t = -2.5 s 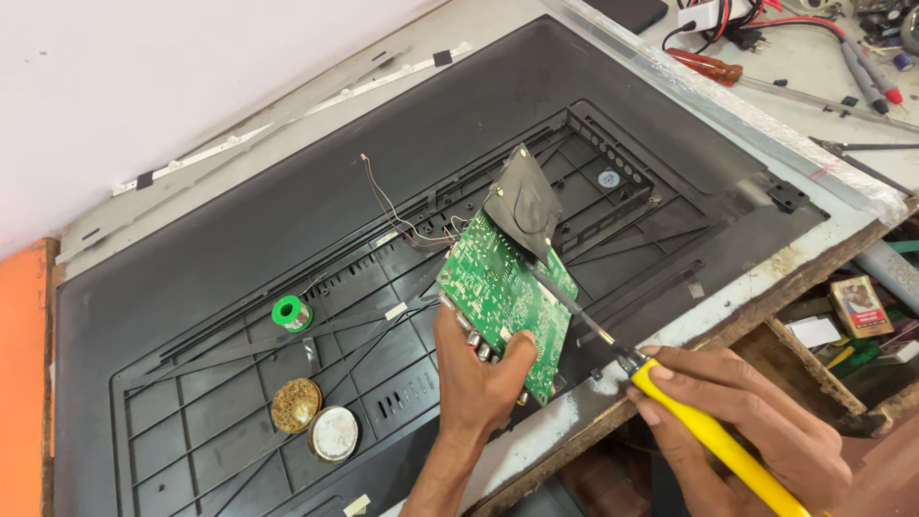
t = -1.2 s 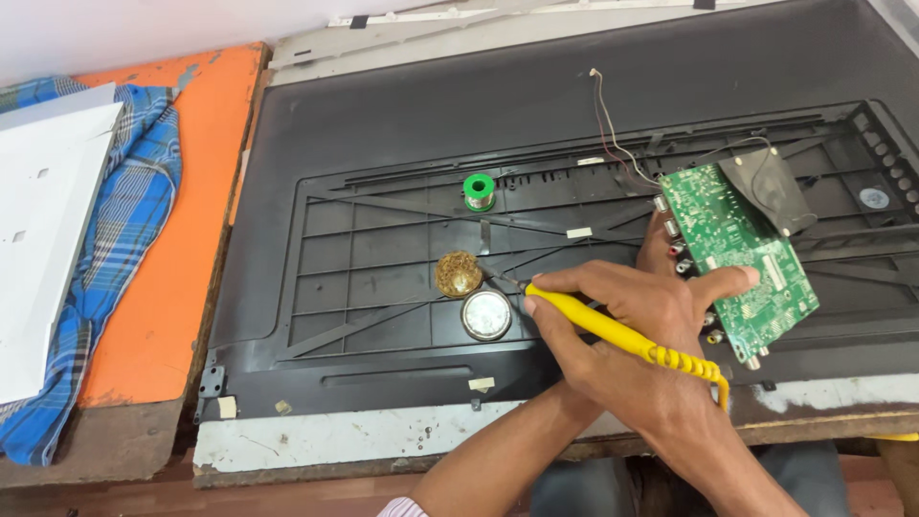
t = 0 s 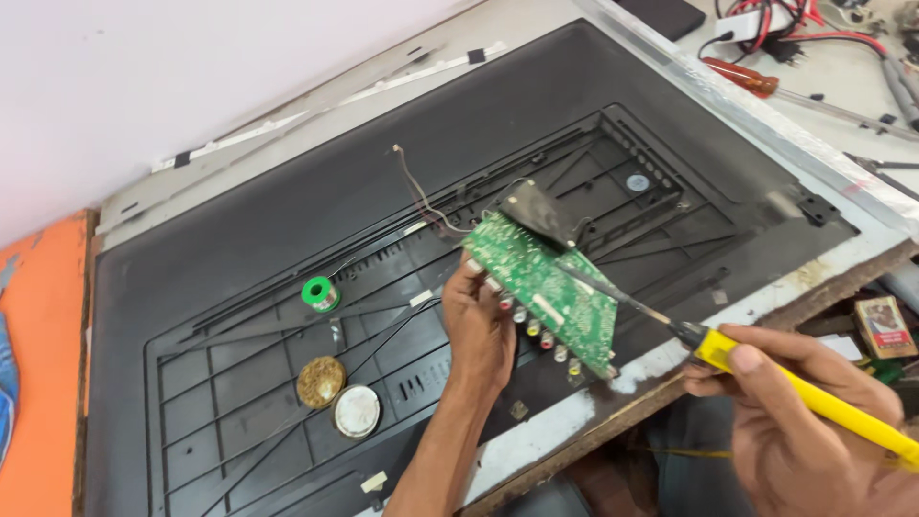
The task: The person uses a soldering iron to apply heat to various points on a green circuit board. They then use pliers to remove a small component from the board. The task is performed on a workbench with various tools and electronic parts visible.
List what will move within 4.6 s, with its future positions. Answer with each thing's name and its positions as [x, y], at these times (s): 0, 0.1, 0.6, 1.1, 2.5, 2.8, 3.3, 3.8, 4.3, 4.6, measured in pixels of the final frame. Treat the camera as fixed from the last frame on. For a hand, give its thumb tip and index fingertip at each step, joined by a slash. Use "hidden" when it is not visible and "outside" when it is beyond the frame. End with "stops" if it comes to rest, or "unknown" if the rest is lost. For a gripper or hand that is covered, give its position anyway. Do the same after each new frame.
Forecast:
yellow soldering iron: [722, 352] [719, 346] [700, 325] [699, 328] [713, 315] [717, 309] [713, 318] [713, 340] [714, 345] [710, 352]
left hand: [502, 268]/[506, 246] [516, 271]/[510, 255] [502, 288]/[483, 269] [516, 283]/[498, 251] [518, 309]/[508, 271] [521, 310]/[516, 279] [519, 315]/[520, 300] [534, 301]/[513, 258] [536, 298]/[511, 245] [540, 301]/[510, 247]
right hand: [750, 351]/[728, 340] [743, 344]/[725, 326] [719, 324]/[704, 307] [720, 330]/[707, 311] [731, 329]/[712, 300] [740, 323]/[720, 292] [729, 331]/[713, 299] [726, 357]/[716, 328] [730, 352]/[721, 329] [721, 366]/[713, 336]

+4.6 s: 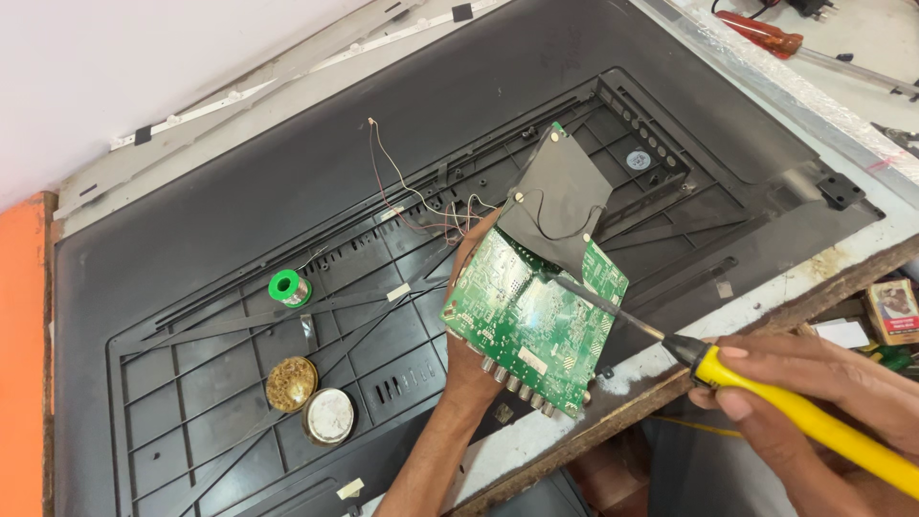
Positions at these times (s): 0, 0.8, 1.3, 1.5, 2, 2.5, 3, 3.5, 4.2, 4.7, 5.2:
yellow soldering iron: [719, 369] [721, 367] [725, 360] [736, 347] [738, 340] [731, 339] [727, 339] [729, 336] [740, 340] [730, 349] [728, 353]
left hand: [531, 304]/[498, 243] [534, 308]/[493, 239] [550, 288]/[508, 212] [555, 295]/[518, 214] [539, 313]/[491, 238] [536, 314]/[493, 246] [531, 316]/[496, 252] [532, 313]/[498, 258] [523, 279]/[518, 227] [524, 315]/[522, 290] [522, 310]/[533, 296]
right hand: [731, 385]/[723, 352] [747, 379]/[733, 352] [763, 365]/[740, 340] [777, 347]/[747, 326] [777, 338]/[750, 318] [766, 338]/[741, 315] [759, 342]/[734, 317] [760, 338]/[735, 312] [774, 336]/[742, 313] [759, 351]/[731, 328] [757, 355]/[733, 332]

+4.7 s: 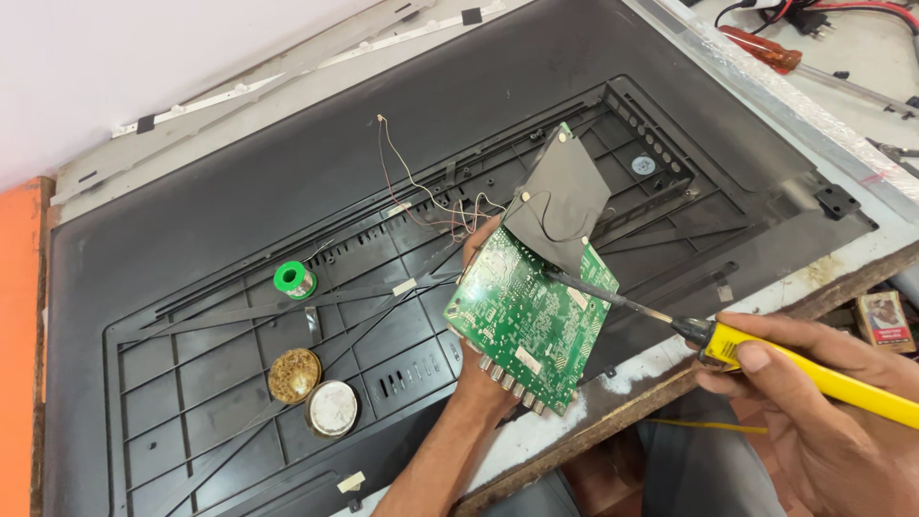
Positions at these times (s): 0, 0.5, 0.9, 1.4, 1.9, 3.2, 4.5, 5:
green circuit board: [537, 277] [531, 276] [530, 277] [529, 275] [542, 276] [560, 268] stops
yellow soldering iron: [728, 346] [725, 350] [723, 353] [719, 353] [699, 380] [690, 379] stops
left hand: [527, 311]/[524, 287] [523, 307]/[533, 294] [519, 303]/[536, 295] [507, 298]/[533, 293] [490, 286]/[530, 286] [549, 315]/[523, 277] stops
right hand: [756, 348]/[729, 326] [754, 352]/[731, 330] [748, 354]/[722, 331] [744, 352]/[718, 334] [703, 390]/[698, 357] [691, 390]/[703, 358] stops

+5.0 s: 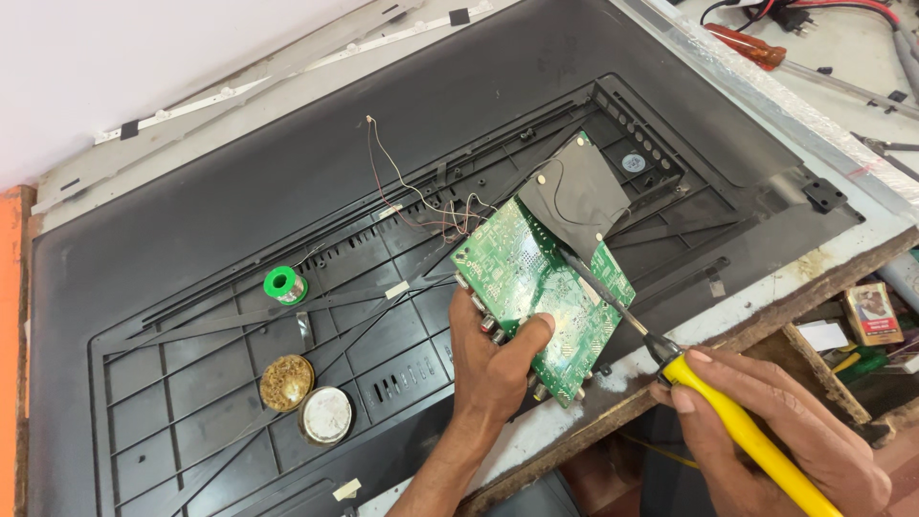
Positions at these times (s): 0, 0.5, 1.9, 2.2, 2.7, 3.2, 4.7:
yellow soldering iron: [679, 373] [680, 375] [699, 350] [706, 350] [702, 358] [701, 362] [714, 357]
left hand: [542, 317]/[516, 276] [542, 319]/[519, 280] [552, 318]/[534, 290] [557, 322]/[530, 284] [559, 326]/[539, 285] stops
right hand: [686, 386]/[696, 348] [685, 385]/[697, 351] [697, 364]/[709, 329] [703, 364]/[716, 329] [701, 375]/[708, 335] [702, 374]/[710, 335] [717, 365]/[724, 336]

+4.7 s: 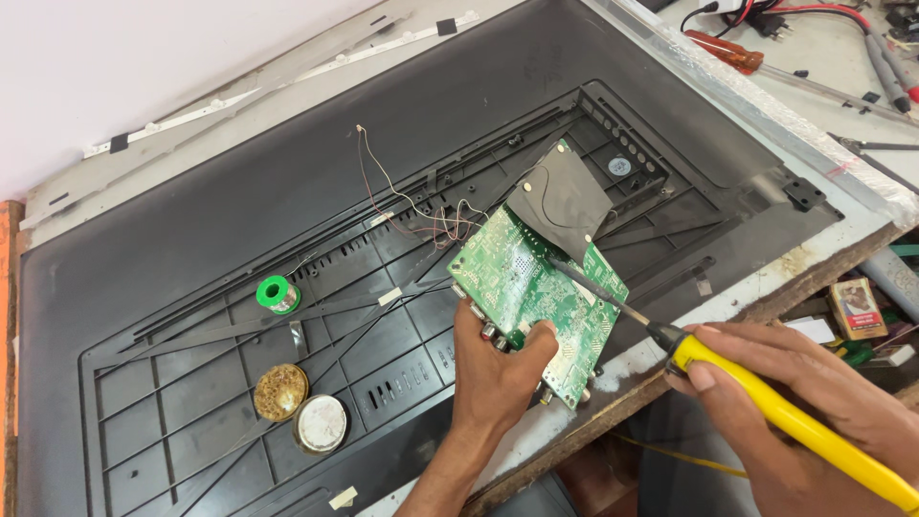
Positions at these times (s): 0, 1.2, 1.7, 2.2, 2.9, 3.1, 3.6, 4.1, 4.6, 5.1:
green circuit board: [541, 273] [536, 271] [535, 269] [532, 267] [548, 275] [549, 272] [605, 211] [600, 206] [592, 238] [574, 217]
yellow soldering iron: [695, 356] [714, 279] [717, 270] [707, 278] [642, 334] [650, 328] [725, 260] [695, 257] [666, 269] [657, 281]
left hand: [546, 326]/[521, 296] [537, 319]/[515, 292] [537, 320]/[515, 298] [534, 319]/[509, 293] [561, 336]/[523, 258] [563, 365]/[531, 236] [539, 273]/[511, 214] [566, 199]/[514, 139] [552, 207]/[519, 165] [547, 217]/[506, 157]
right hand: [698, 364]/[704, 336] [720, 283]/[707, 247] [718, 279]/[705, 243] [706, 292]/[695, 255] [611, 380]/[642, 337] [588, 365]/[634, 344] [672, 279]/[716, 276] [645, 281]/[689, 281] [616, 295]/[658, 288] [609, 306]/[651, 298]

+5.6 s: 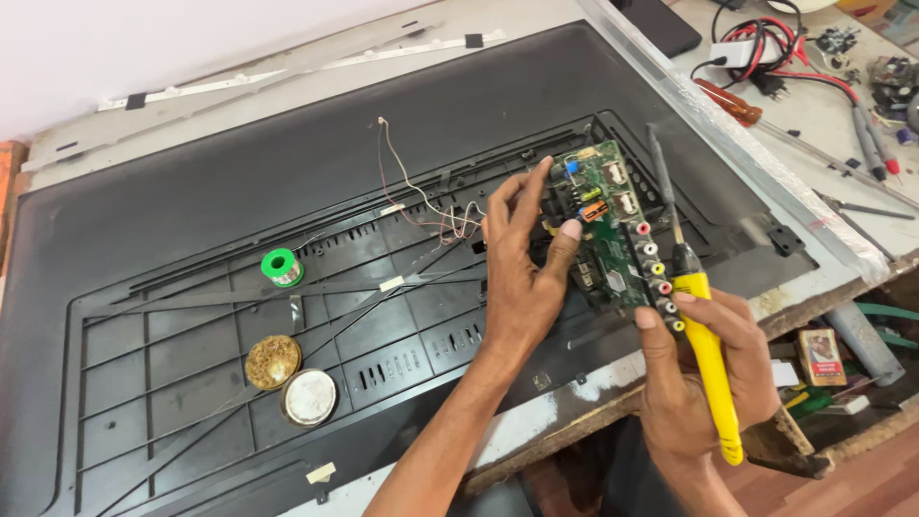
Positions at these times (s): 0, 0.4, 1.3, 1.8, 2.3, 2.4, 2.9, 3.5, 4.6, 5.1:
green circuit board: [609, 230] [583, 236] [491, 266] [490, 271] [496, 271] [495, 272] [498, 271] [513, 253] [605, 258] [583, 256]
yellow soldering iron: [692, 293] [645, 309] [690, 358] [667, 352] [662, 355] [659, 355] [652, 361] [662, 359] [712, 408] [690, 402]
left hand: [578, 225]/[548, 161] [551, 215]/[536, 162] [507, 274]/[512, 264] [507, 282]/[515, 274] [509, 283]/[521, 276] [509, 283]/[522, 276] [510, 283]/[525, 277] [468, 249]/[486, 238] [591, 321]/[567, 220] [570, 335]/[544, 233]
right hand: [642, 313]/[684, 309] [589, 325]/[633, 317] [729, 366]/[710, 333] [705, 361]/[676, 332] [687, 361]/[679, 330] [682, 365]/[675, 333] [671, 370]/[666, 336] [663, 369]/[668, 335] [712, 416]/[732, 380] [686, 412]/[705, 380]

